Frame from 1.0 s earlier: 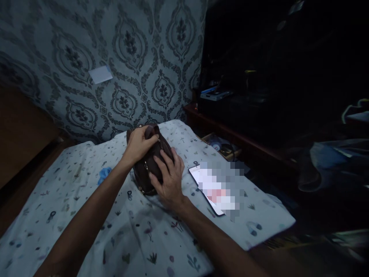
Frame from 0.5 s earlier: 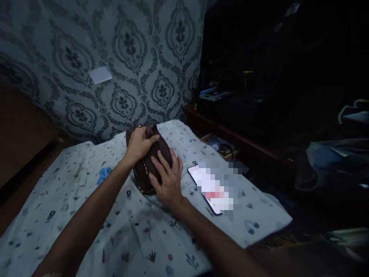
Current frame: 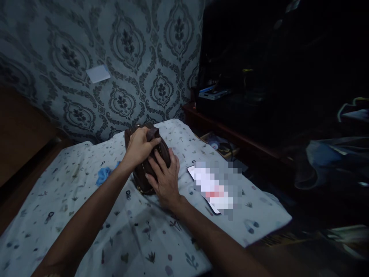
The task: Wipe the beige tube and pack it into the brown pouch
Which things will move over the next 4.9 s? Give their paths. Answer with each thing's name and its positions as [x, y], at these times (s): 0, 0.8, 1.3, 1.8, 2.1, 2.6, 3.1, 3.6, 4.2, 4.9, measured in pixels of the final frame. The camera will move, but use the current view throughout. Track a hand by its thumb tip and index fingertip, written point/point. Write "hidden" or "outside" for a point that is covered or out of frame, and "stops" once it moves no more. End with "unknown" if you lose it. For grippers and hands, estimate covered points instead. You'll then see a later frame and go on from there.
left hand: [159, 139]/[153, 139] [160, 137]/[154, 138] [160, 137]/[156, 137] [162, 142]/[166, 146] [164, 143]/[163, 148] [162, 141]/[166, 139] [157, 139]/[157, 139] [152, 142]/[149, 136] [137, 155]/[137, 150] [134, 152]/[136, 151]

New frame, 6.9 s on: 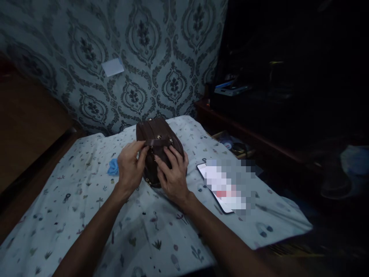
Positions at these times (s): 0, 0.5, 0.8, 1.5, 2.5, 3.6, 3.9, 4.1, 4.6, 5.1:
left hand: [146, 145]/[149, 145] [146, 145]/[148, 145] [148, 149]/[150, 147] [158, 147]/[161, 137] [170, 142]/[168, 143] [171, 145]/[170, 144] [170, 146]/[170, 144] [158, 150]/[160, 142] [150, 162]/[152, 150] [150, 162]/[153, 153]
right hand: [159, 167]/[153, 156] [160, 167]/[153, 156] [160, 168]/[152, 154] [164, 169]/[161, 157] [160, 167]/[162, 157] [165, 168]/[165, 159] [165, 169]/[165, 158] [162, 170]/[166, 158] [164, 170]/[156, 160] [164, 169]/[157, 161]

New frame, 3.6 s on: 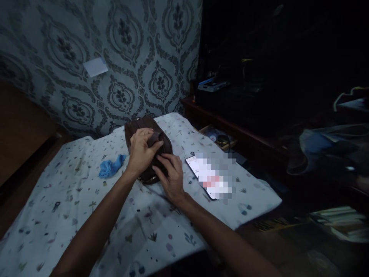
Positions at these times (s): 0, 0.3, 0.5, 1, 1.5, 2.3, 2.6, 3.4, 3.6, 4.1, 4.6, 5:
left hand: [159, 141]/[158, 141] [157, 142]/[158, 140] [146, 147]/[148, 139] [139, 159]/[141, 148] [139, 160]/[142, 151] [139, 151]/[140, 153] [140, 155]/[143, 153] [142, 157]/[144, 153] [152, 152]/[154, 139] [161, 144]/[161, 144] [160, 143]/[158, 145] [162, 146]/[161, 149]
right hand: [154, 164]/[154, 156] [154, 165]/[154, 155] [152, 166]/[155, 155] [154, 166]/[145, 158] [154, 165]/[146, 158] [153, 166]/[149, 158] [152, 166]/[148, 159] [155, 165]/[155, 159] [161, 163]/[158, 162] [161, 159]/[166, 164] [160, 158]/[167, 168] [160, 158]/[167, 168]

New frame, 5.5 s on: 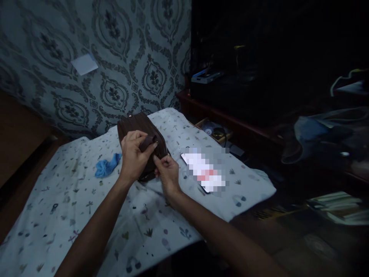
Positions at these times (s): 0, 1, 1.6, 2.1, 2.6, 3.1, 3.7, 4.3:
brown leather pouch: [144, 142] [141, 144] [140, 145] stops
left hand: [154, 142]/[152, 146] [132, 155]/[135, 148] [132, 159]/[129, 145] [132, 153]/[134, 153] [131, 149]/[131, 153] [136, 153]/[135, 152] [131, 152]/[130, 155] [132, 156]/[132, 160]
right hand: [153, 153]/[160, 165] [142, 161]/[158, 161] [142, 160]/[157, 161] [143, 158]/[157, 161] [144, 160]/[155, 162] [142, 159]/[156, 161] stops

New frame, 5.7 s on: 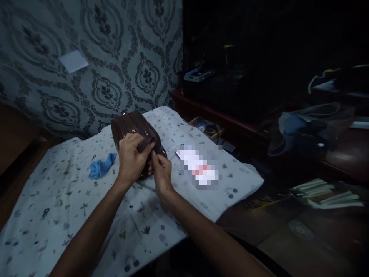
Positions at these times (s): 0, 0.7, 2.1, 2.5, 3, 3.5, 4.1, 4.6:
left hand: [151, 142]/[147, 150] [140, 149]/[144, 147] [129, 158]/[131, 153] [127, 157]/[129, 158] [131, 163]/[134, 164] [150, 153]/[153, 143] [151, 144]/[146, 150] [153, 149]/[149, 156]
right hand: [152, 149]/[150, 163] [149, 153]/[150, 164] [135, 158]/[145, 156] [136, 158]/[148, 163] [138, 161]/[149, 161] [147, 157]/[150, 163] [150, 149]/[151, 163] [150, 152]/[153, 166]

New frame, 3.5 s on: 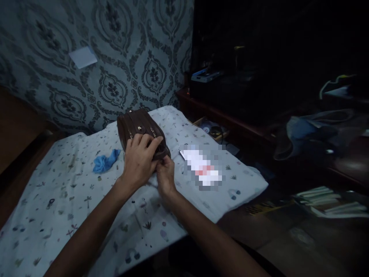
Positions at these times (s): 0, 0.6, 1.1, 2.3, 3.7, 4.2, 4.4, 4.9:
left hand: [155, 151]/[159, 141] [156, 141]/[151, 147] [158, 146]/[154, 153] [139, 156]/[140, 152] [135, 156]/[139, 158] [137, 161]/[141, 162] [137, 162]/[140, 163] [148, 162]/[153, 157]
right hand: [152, 154]/[154, 160] [156, 147]/[155, 160] [156, 149]/[157, 164] [146, 153]/[153, 161] [143, 157]/[153, 162] [143, 157]/[151, 160] [142, 157]/[151, 159] [154, 150]/[162, 156]

